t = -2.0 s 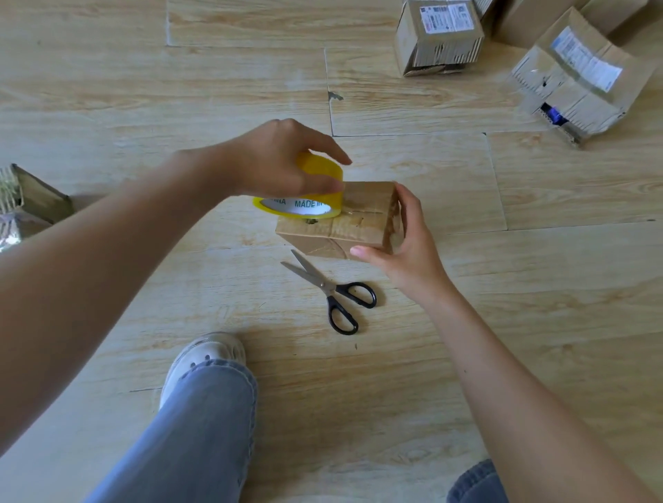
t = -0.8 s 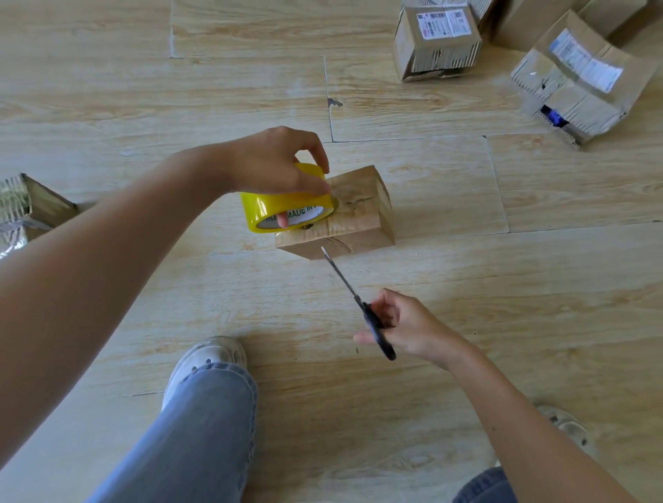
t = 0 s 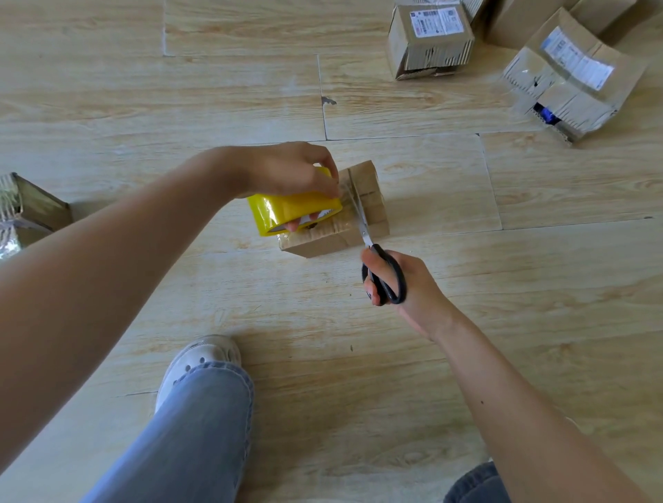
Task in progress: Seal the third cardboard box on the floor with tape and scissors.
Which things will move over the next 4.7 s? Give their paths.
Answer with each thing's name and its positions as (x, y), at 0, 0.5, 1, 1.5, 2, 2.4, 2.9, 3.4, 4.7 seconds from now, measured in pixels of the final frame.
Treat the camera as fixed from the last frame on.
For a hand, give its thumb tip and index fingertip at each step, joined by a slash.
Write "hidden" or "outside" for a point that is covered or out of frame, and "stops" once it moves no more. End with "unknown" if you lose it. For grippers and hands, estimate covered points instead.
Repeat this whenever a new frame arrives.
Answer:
yellow tape roll: (295, 205) (293, 207) (272, 188) (252, 212) (254, 218) (256, 225) (263, 228) stops
black-handled scissors: (370, 245) (390, 250) (384, 251) (370, 263) (352, 308) (341, 296) (345, 290) stops
plain oblong cardboard box: (338, 212) (351, 214) (349, 217) (349, 217) (349, 217) (349, 217) (351, 217) (357, 220) outside
left hand: (340, 189)/(341, 183) (337, 191)/(338, 179) (317, 168)/(318, 146) (275, 224)/(291, 165) (279, 244)/(291, 185) (255, 234)/(285, 210) (328, 205)/(308, 187) (302, 186)/(307, 177) (52, 229)/(55, 238)
right hand: (358, 250)/(370, 280) (372, 257)/(386, 278) (363, 260)/(391, 276) (354, 285)/(390, 279) (355, 318)/(373, 299) (357, 310)/(363, 288) (372, 210)/(406, 202) (414, 205)/(416, 202) (115, 200)/(136, 194)

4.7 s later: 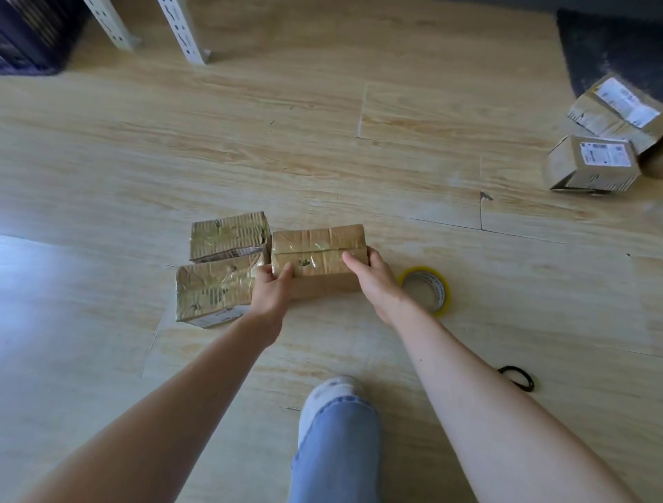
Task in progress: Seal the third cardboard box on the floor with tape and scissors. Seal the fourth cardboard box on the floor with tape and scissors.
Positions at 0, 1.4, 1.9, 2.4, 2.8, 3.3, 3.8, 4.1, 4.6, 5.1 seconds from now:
plain oblong cardboard box: (319, 259) (296, 271) stops
small labelled cardboard box: (594, 165) (594, 165) (594, 165) (594, 165) (594, 165) (632, 141) outside outside outside (586, 288)
left hand: (291, 263)/(283, 268) (654, 144)/(621, 133) outside outside/(640, 116) (587, 157)/(552, 163) (621, 140)/(603, 146) outside outside outside (529, 260)/(513, 263)
right hand: (342, 253)/(348, 248) outside outside outside (654, 156)/(638, 170) outside/(661, 149) outside outside outside (615, 324)/(623, 330)

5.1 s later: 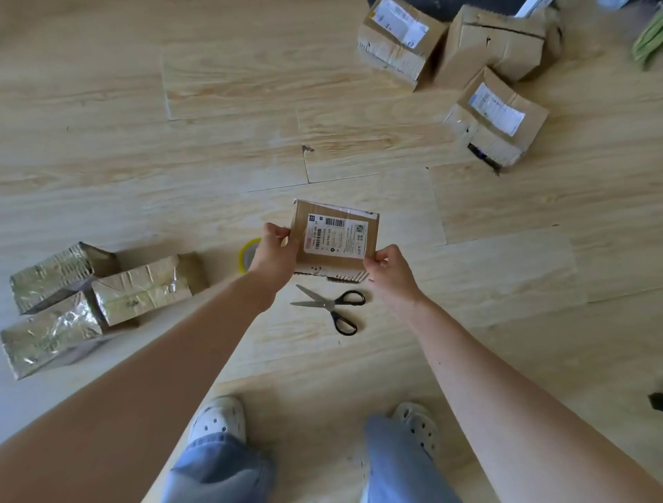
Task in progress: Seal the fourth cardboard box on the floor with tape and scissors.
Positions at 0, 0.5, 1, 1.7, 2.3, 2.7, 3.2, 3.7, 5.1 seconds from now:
yellow tape roll: (252, 257) (252, 257) (252, 257) (252, 257) (252, 257) (252, 257) (263, 257) (262, 249) (280, 268)
small labelled cardboard box: (334, 241) (339, 240) (342, 258) (339, 263) (338, 259) stops
left hand: (295, 230)/(289, 233) (308, 229)/(307, 234) (305, 236)/(312, 240) (317, 257)/(311, 229) (323, 256)/(314, 231) (317, 253)/(303, 227) (274, 278)/(272, 268) (268, 266)/(263, 270) (287, 281)/(286, 274)
right hand: (366, 256)/(371, 258) (370, 245)/(371, 250) (377, 251)/(372, 259) (355, 266)/(358, 251) (354, 259)/(373, 236) (355, 265)/(377, 232) (344, 274)/(344, 250) (295, 259)/(300, 246) (295, 250)/(304, 251)

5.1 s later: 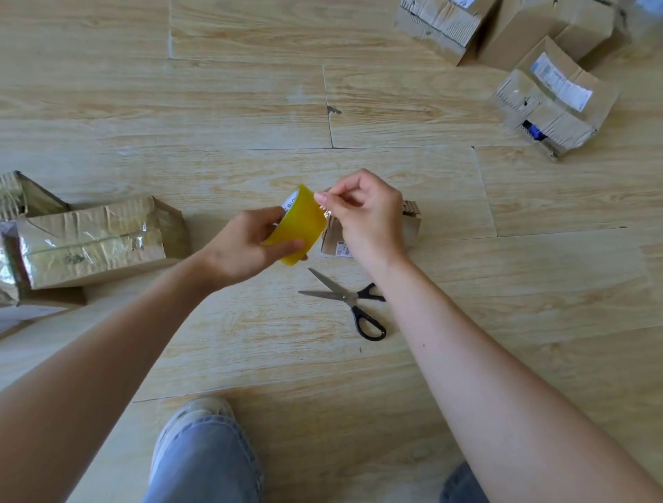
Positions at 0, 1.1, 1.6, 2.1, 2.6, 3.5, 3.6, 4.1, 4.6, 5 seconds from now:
yellow tape roll: (296, 225) (286, 233) (281, 219) (296, 201) (265, 188) (274, 206) (274, 208) (275, 220) (277, 228) (282, 231)
left hand: (305, 243)/(303, 235) (297, 229)/(272, 244) (297, 204)/(262, 219) (311, 182)/(270, 192) (313, 169)/(288, 174) (318, 190)/(293, 196) (317, 192)/(292, 198) (314, 202)/(294, 208) (314, 208)/(294, 214) (320, 210)/(295, 211)
right hand: (322, 198)/(335, 197) (364, 177)/(364, 180) (407, 178)/(418, 178) (439, 195)/(450, 197) (442, 206)/(448, 210) (437, 218)/(437, 221) (435, 221)/(437, 224) (430, 222)/(430, 227) (421, 228)/(418, 233) (409, 230)/(398, 236)

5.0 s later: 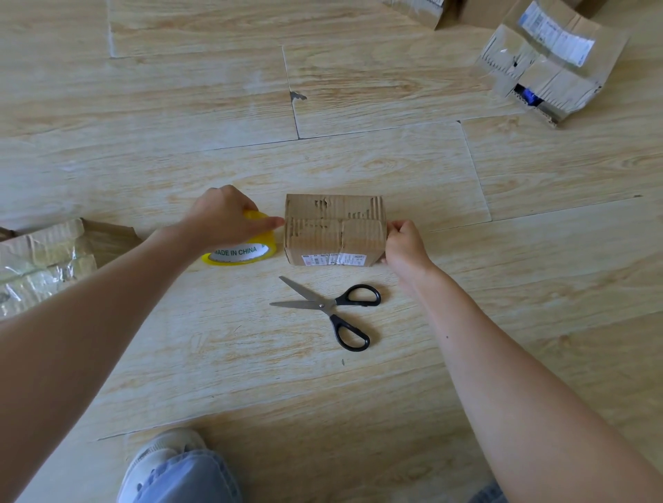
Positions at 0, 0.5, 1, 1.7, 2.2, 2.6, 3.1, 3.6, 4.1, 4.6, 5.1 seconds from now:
yellow tape roll: (240, 241) (239, 243) (236, 242) (236, 246) (235, 246) (232, 247) (235, 248) (215, 249) (206, 231) (214, 230) (205, 245)
black-handled scissors: (328, 306) (328, 306) (328, 306) (328, 306) (330, 307) (303, 334) (276, 267) (288, 274) (283, 290) (274, 304) (274, 302)
small labelled cardboard box: (336, 229) (336, 229) (336, 229) (336, 229) (336, 229) (336, 229) (336, 229) (336, 229) (328, 223) (330, 219) (333, 212)
left hand: (282, 212)/(258, 215) (281, 215)/(257, 220) (276, 214)/(256, 224) (267, 225)/(276, 218) (259, 228)/(261, 218) (259, 225)/(257, 220) (261, 228)/(263, 223) (256, 216)/(248, 225) (288, 214)/(243, 215) (275, 188)/(246, 210) (219, 189)/(227, 220)
right hand: (388, 224)/(378, 231) (377, 208)/(388, 187) (314, 253)/(313, 208) (346, 264)/(348, 214) (344, 326)/(353, 296) (277, 356)/(315, 355) (253, 272)/(279, 301) (265, 285)/(297, 314) (258, 310)/(307, 300) (283, 320)/(298, 301) (274, 233)/(288, 193)

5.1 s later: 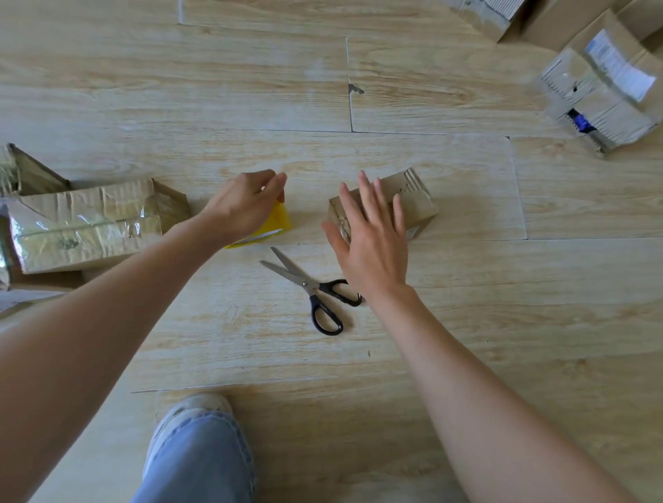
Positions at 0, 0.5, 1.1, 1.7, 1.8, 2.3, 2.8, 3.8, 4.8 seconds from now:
yellow tape roll: (259, 222) (268, 218) (301, 218) (342, 195) (337, 181) (304, 202) (293, 190) (296, 203) (302, 199)
small labelled cardboard box: (384, 208) (389, 220) (384, 223) stops
left hand: (282, 170)/(282, 201) (276, 191)/(295, 196) (318, 193)/(341, 183) (368, 183)/(327, 188) (375, 178)/(326, 175) (351, 180)/(291, 183) (338, 170)/(313, 182) (345, 174)/(322, 183) (343, 173)/(345, 177)
right hand: (328, 220)/(345, 184) (326, 204)/(359, 179) (344, 181)/(338, 189) (409, 175)/(404, 194) (417, 170)/(412, 189) (449, 197)/(446, 208) (437, 197)/(433, 210) (442, 190)/(439, 199) (452, 187)/(452, 194)

